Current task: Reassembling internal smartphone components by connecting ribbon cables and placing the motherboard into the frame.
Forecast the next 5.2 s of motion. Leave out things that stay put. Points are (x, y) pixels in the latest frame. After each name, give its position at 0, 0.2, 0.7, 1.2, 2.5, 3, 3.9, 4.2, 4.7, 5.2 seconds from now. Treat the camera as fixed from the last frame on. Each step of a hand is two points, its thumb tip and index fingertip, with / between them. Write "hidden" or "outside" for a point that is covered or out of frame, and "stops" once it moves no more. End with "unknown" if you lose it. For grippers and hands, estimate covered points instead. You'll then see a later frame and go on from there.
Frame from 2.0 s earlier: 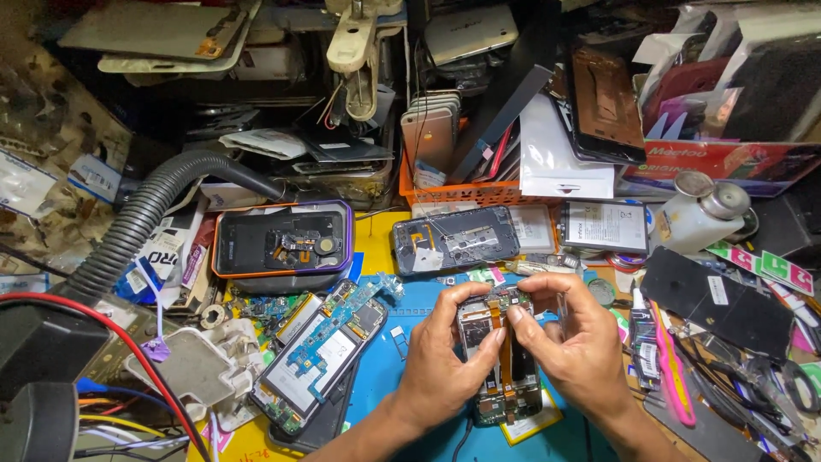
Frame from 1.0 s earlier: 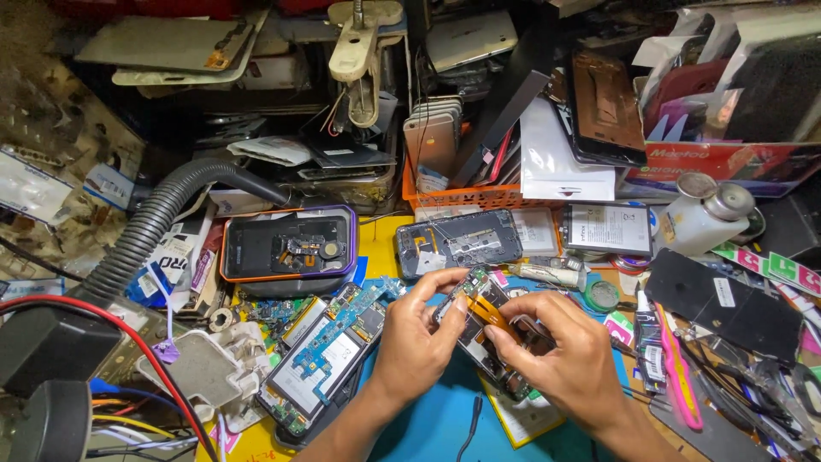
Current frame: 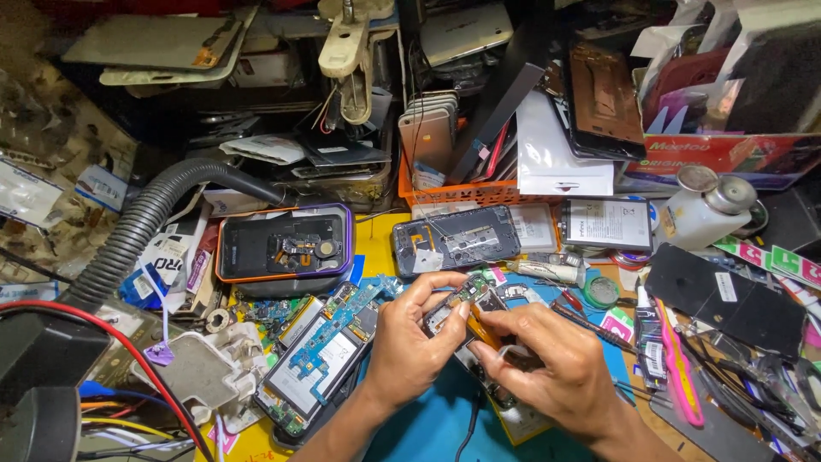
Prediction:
open smartphone with orange ribbon cables: (488, 336) (499, 358) (509, 369) (505, 362) (495, 369) (494, 359) (497, 362) (502, 383) (497, 384) (497, 392)
metal tweezers: hidden hidden hidden (570, 312) (562, 306) (566, 298) (561, 299) (563, 294) (482, 265) (493, 248)
dark phone back housing: (455, 241) (455, 241) (455, 241) (455, 241) (455, 241) (455, 241) (455, 241) (455, 241) (445, 240) (453, 223)
left hand: (469, 307)/(472, 282) (483, 327)/(489, 300) (494, 339)/(500, 311) (487, 323)/(492, 309) (485, 320)/(483, 293) (482, 316)/(471, 315) (488, 321)/(466, 284) (493, 342)/(497, 315) (482, 341)/(475, 316) (478, 346)/(473, 328)
right hand: (476, 347)/(485, 318) (506, 324)/(514, 287) (506, 334)/(510, 302) (511, 323)/(517, 294) (511, 315)/(512, 292) (518, 303)/(514, 280) (510, 310)/(513, 286) (522, 291)/(517, 280) (481, 265)/(482, 258) (485, 248)/(488, 243)

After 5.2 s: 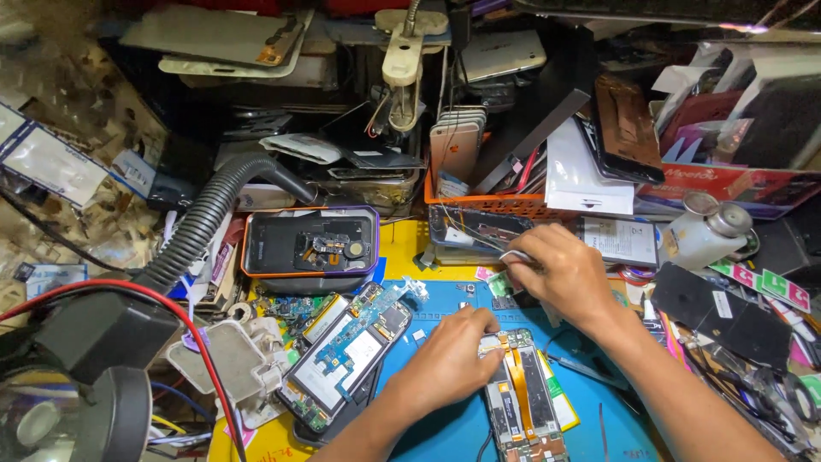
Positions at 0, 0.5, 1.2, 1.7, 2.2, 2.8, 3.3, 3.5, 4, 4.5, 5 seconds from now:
open smartphone with orange ribbon cables: (520, 395) (524, 399) (494, 366) (498, 369) (497, 371) (505, 366) stops
small black speaker module: (503, 296) (503, 296) (528, 283) (549, 271) (551, 297) (545, 283) (538, 293) (550, 281) (528, 302) (559, 276) (530, 304)
metal tweezers: (518, 258) (544, 275) (591, 271) (589, 278) (593, 279) (585, 291) (597, 280) (591, 286) (564, 310) (601, 288) (552, 312)
left hand: (503, 351)/(495, 334) (504, 357)/(501, 341) (488, 301)/(501, 302) (498, 310)/(512, 300) (493, 308)/(500, 287) (505, 323)/(496, 311) (504, 322)/(496, 317) (509, 329)/(497, 325) (514, 332)/(499, 334) (511, 330)/(498, 332) (507, 328)/(492, 325)
right hand: (510, 258)/(514, 253) (527, 284)/(526, 271) (542, 276)/(542, 267) (554, 276)/(549, 277) (564, 290)/(541, 284) (545, 298)/(532, 263) (555, 282)/(554, 274) (553, 287)/(537, 262) (529, 311)/(525, 290) (555, 289)/(558, 270) (520, 317)/(522, 304)

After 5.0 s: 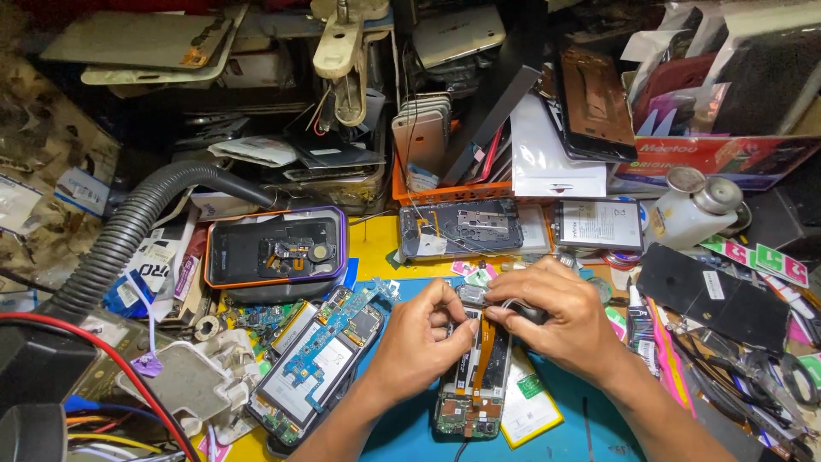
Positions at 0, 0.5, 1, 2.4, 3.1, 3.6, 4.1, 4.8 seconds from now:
open smartphone with orange ribbon cables: (475, 367) (472, 367) (469, 366) (443, 368) (447, 378) (432, 368) (430, 375) (432, 376)
small black speaker module: (494, 300) (483, 303) (515, 284) (510, 312) stops
metal tweezers: (520, 307) (509, 315) (564, 281) (576, 268) (514, 302) (520, 288) (565, 290) (578, 324)
left hand: (476, 325)/(460, 323) (465, 303)/(456, 285) (468, 308)/(472, 294) (463, 303)/(465, 302) (478, 323)/(477, 328) (459, 308)/(461, 311) (459, 310)/(459, 316) (464, 313)/(466, 318)
right hand: (487, 313)/(488, 299) (494, 314)/(485, 294) (527, 285)/(518, 278) (535, 270)/(528, 260) (482, 320)/(483, 319) (512, 297)/(503, 280) (549, 292)/(544, 283) (597, 331)/(597, 327)

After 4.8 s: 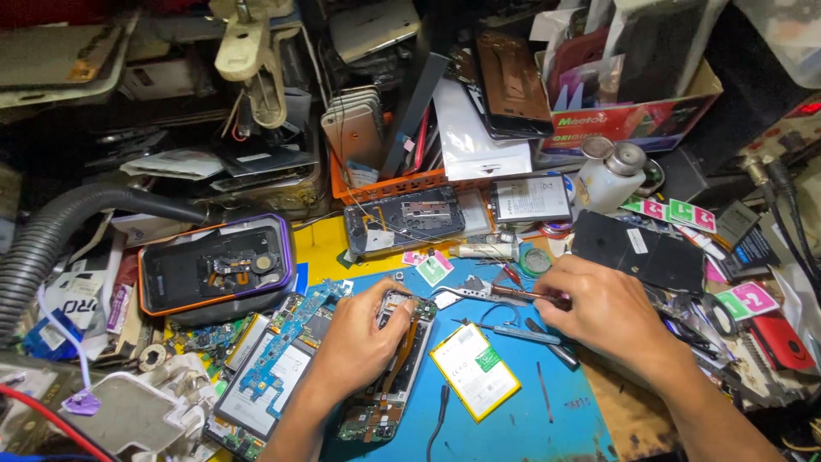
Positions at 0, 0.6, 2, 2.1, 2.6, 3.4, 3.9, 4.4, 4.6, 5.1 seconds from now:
metal tweezers: (523, 295) (457, 290) (423, 305) (424, 305) (427, 306) (423, 303) (423, 299) (424, 298) (423, 308) (427, 298)
left hand: (412, 302)/(416, 306) (404, 300)/(408, 293) (398, 299)/(402, 296) (398, 299)/(402, 303) (400, 298)/(404, 298) (402, 298)/(405, 302) (401, 299)/(408, 304) stops
right hand: (540, 299)/(540, 295) (451, 299)/(440, 274) (414, 312)/(450, 316) (413, 308)/(456, 320) (419, 314)/(443, 304) (422, 306)/(436, 306) (422, 308)/(435, 305) (431, 315)/(443, 315) (427, 324)/(437, 309) (438, 320)/(439, 313)

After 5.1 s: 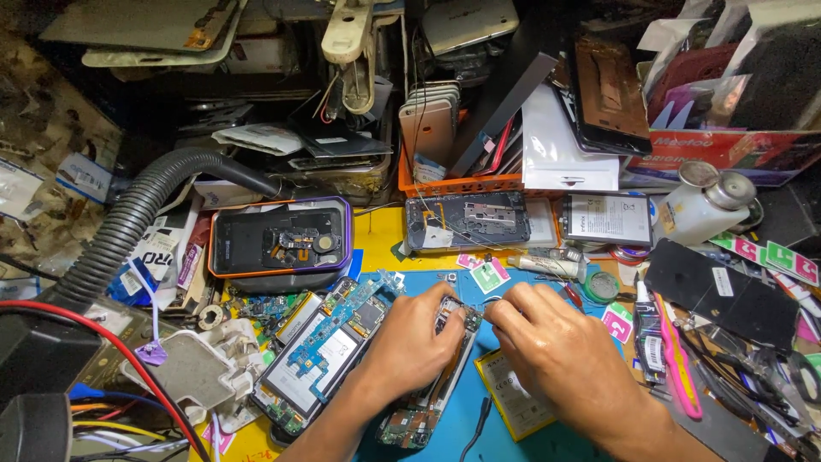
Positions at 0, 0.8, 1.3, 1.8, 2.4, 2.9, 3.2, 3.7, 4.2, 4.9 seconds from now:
open smartphone with orange ribbon cables: (428, 373) (429, 374) (429, 369) (439, 357) (467, 261) (471, 292) (473, 306) stops
metal tweezers: (486, 305) (491, 303) (498, 309) (530, 284) (573, 264) (555, 290) (542, 308) (518, 341) (509, 345) (512, 349)
left hand: (464, 308)/(464, 312) (463, 309)/(463, 316) (463, 303)/(466, 306) (460, 294)/(465, 287) (383, 303)/(440, 220) (460, 348)/(458, 238) (475, 360)/(481, 254) (474, 353)/(482, 257) (470, 347)/(481, 262) (458, 328)/(473, 261)
right hand: (495, 331)/(497, 324) (488, 324)/(508, 327) (493, 318)/(502, 307) (496, 294)/(491, 270) (545, 245)/(546, 238) (526, 287)/(543, 251) (485, 320)/(491, 293) (487, 317)/(478, 298) (488, 322)/(476, 297) (462, 365)/(467, 290)

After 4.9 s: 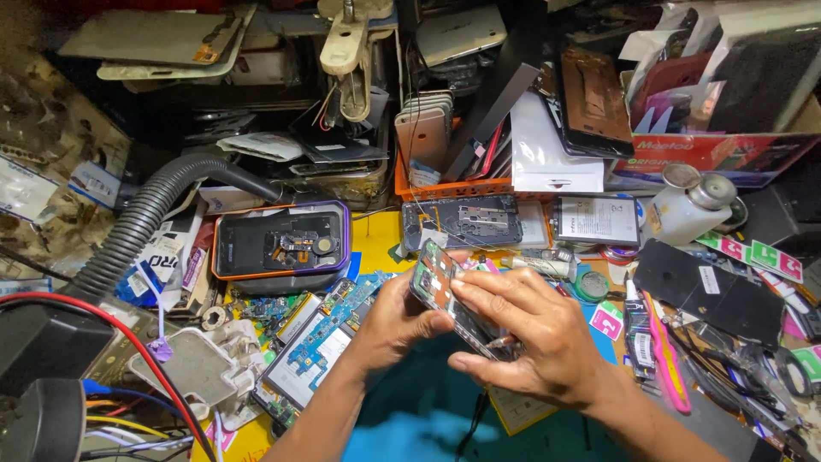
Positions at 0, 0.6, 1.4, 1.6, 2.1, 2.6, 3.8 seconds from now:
open smartphone with orange ribbon cables: (462, 305) (418, 282) (435, 293) (434, 294) (434, 297) (448, 309) (454, 316)
yellow-edged phone battery: (518, 404) (512, 382) (447, 305) (446, 304) (440, 313) (451, 325) (455, 330)
metal tweezers: (502, 341) (541, 390) (534, 290) (530, 290) (509, 300) (542, 272) (535, 277)
left hand: (449, 320)/(465, 260) (361, 247)/(439, 240) (365, 256)/(449, 257) (369, 258)/(453, 253) (444, 281)/(452, 263) (461, 295)/(479, 276) (469, 304)/(486, 288)
right hand: (455, 357)/(459, 286) (506, 401)/(527, 337) (477, 305)/(476, 287) (472, 304)/(472, 289) (458, 315)/(481, 310) (481, 284)/(475, 277) (483, 284)/(485, 290)

